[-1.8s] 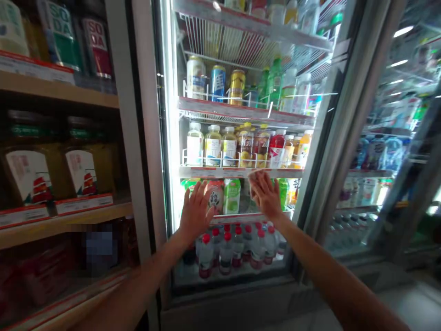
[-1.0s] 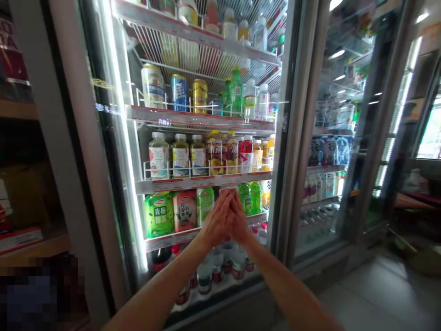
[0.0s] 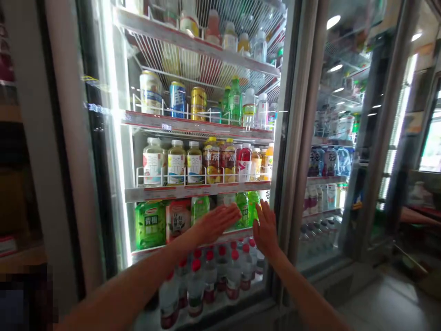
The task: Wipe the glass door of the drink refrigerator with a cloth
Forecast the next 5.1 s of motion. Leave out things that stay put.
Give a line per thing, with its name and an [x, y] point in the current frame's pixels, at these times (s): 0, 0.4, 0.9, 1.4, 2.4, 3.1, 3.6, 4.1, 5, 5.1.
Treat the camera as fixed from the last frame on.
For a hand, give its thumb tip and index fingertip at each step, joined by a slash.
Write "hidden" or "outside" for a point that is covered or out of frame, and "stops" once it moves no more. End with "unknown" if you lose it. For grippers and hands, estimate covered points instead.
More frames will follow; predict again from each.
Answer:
small pinkish cloth: [233, 215] [203, 208] [145, 168] [132, 150] [207, 188] [252, 172] [257, 222] [231, 206] [169, 204] [165, 234]
left hand: [222, 210]/[240, 202] [190, 207]/[210, 197] [144, 195]/[160, 178] [138, 184]/[150, 163] [200, 193]/[217, 183] [249, 179]/[261, 169] [253, 226]/[266, 220] [221, 227]/[239, 219] [158, 222]/[176, 211] [154, 236]/[173, 226]
right hand: [257, 218]/[258, 201] [230, 199]/[228, 182] [224, 200]/[223, 183] [224, 202]/[222, 185] [242, 199]/[238, 183] [273, 198]/[273, 181] [280, 206]/[277, 189] [264, 217]/[259, 201] [227, 211]/[223, 192] [222, 213]/[216, 194]

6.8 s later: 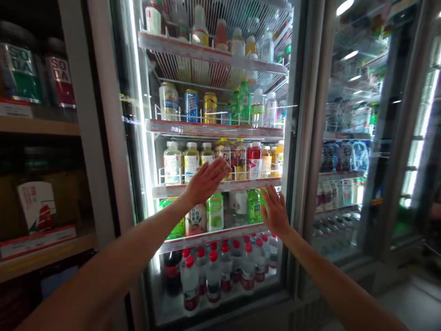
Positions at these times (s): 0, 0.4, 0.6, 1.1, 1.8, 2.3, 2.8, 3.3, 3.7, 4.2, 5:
small pinkish cloth: [221, 169] [233, 155] [253, 180] [276, 200] [241, 213] [210, 184] [176, 201] [183, 212] [193, 205] [204, 200] [226, 215]
left hand: [217, 190]/[232, 179] [230, 174]/[242, 160] [247, 185]/[262, 177] [273, 207]/[286, 202] [235, 217]/[252, 210] [203, 205]/[218, 196] [167, 208]/[178, 196] [174, 223]/[189, 214] [184, 223]/[199, 213] [197, 222]/[211, 209] [219, 221]/[233, 211]
right hand: [263, 205]/[259, 188] [275, 204]/[271, 187] [283, 204]/[280, 187] [295, 208]/[293, 191] [270, 212]/[266, 195] [245, 210]/[240, 192] [224, 213]/[217, 195] [224, 214]/[218, 196] [233, 214]/[227, 197] [238, 219]/[234, 200] [249, 222]/[243, 205]

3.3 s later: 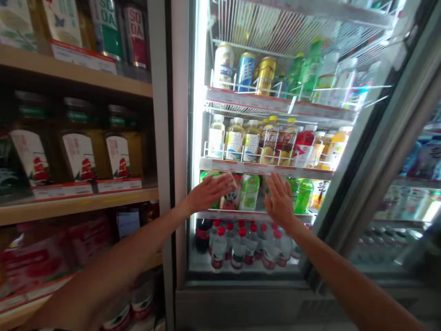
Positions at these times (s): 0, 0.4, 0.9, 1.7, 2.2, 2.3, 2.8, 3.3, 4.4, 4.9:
small pinkish cloth: [229, 184] [239, 179] [250, 177] [270, 196] [258, 186] [256, 182] [267, 194] [268, 197] [261, 197] [262, 195]
left hand: [219, 192]/[235, 186] [228, 194]/[245, 188] [239, 196]/[256, 186] [261, 200]/[279, 193] [233, 198]/[237, 181] [228, 196]/[231, 181] [230, 197]/[231, 182] [232, 201]/[232, 185] unknown
right hand: [268, 194]/[266, 175] [277, 197]/[276, 178] [281, 202]/[282, 183] [294, 208]/[292, 189] [249, 199]/[251, 184] [247, 197]/[250, 184] [265, 209]/[265, 196] [268, 214]/[267, 200] [267, 212]/[263, 198] [268, 211]/[264, 196]

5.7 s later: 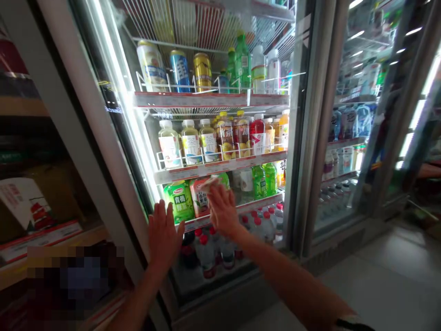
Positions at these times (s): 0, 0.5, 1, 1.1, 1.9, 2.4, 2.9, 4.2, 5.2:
small pinkish cloth: [212, 188] [196, 195] [222, 176] [247, 164] [223, 172] [210, 166] [203, 155] [281, 118] [225, 98]
right hand: [217, 206]/[211, 190] [208, 209]/[199, 194] [234, 188]/[229, 172] [248, 182]/[244, 166] [239, 181]/[230, 165] [222, 181]/[211, 166] [208, 179]/[195, 162] [268, 134]/[268, 120] [217, 126]/[213, 104]

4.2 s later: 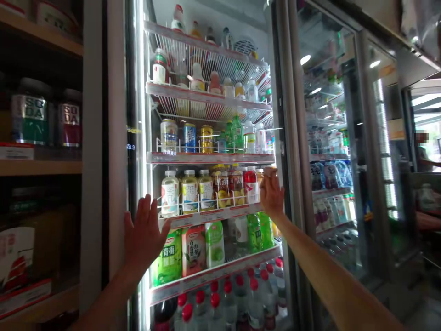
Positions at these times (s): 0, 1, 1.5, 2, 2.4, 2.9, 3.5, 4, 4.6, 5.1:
small pinkish cloth: [269, 176] [223, 162] [189, 175] [196, 188] [199, 207] [220, 211] [225, 214] [201, 254] [238, 246] [250, 247]
left hand: [167, 219]/[155, 199] [155, 210]/[152, 192] [160, 202]/[156, 182] [173, 198]/[168, 179] [181, 219]/[176, 197] [183, 248]/[178, 224] [173, 269]/[167, 244] [177, 287]/[169, 260] [181, 301]/[174, 272] [185, 302]/[175, 274]
right hand: [259, 188]/[258, 176] [215, 182]/[213, 165] [198, 195]/[190, 177] [210, 203]/[200, 187] [213, 219]/[205, 203] [221, 232]/[215, 215] [216, 244]/[214, 223] [210, 274]/[204, 252] [228, 278]/[226, 254] [240, 275]/[239, 252]

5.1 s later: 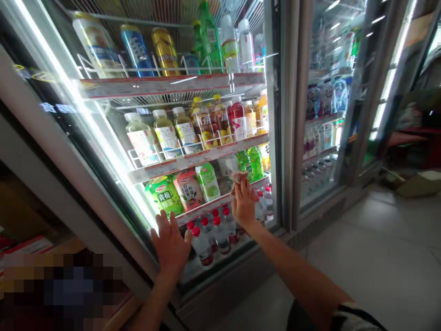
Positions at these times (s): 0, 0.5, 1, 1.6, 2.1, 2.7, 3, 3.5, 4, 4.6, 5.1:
small pinkish cloth: [239, 179] [235, 181] [246, 180] [231, 179] [178, 190] [166, 226] [195, 183] [211, 192] [233, 192] [262, 160] [256, 154]
left hand: [187, 227]/[170, 211] [187, 228]/[171, 212] [188, 228]/[172, 212] [178, 237]/[165, 220] [161, 248]/[147, 231] [156, 253]/[143, 235] [172, 246]/[161, 228] [194, 230]/[188, 212] [200, 222]/[194, 203] [198, 214]/[191, 196] [180, 210]/[169, 192]
right hand: [232, 202]/[230, 185] [237, 199]/[234, 183] [247, 196]/[245, 181] [228, 201]/[223, 185] [184, 222]/[172, 206] [182, 236]/[165, 226] [205, 215]/[193, 200] [217, 212]/[209, 196] [236, 204]/[228, 188] [258, 183]/[257, 168] [253, 171]/[251, 155]

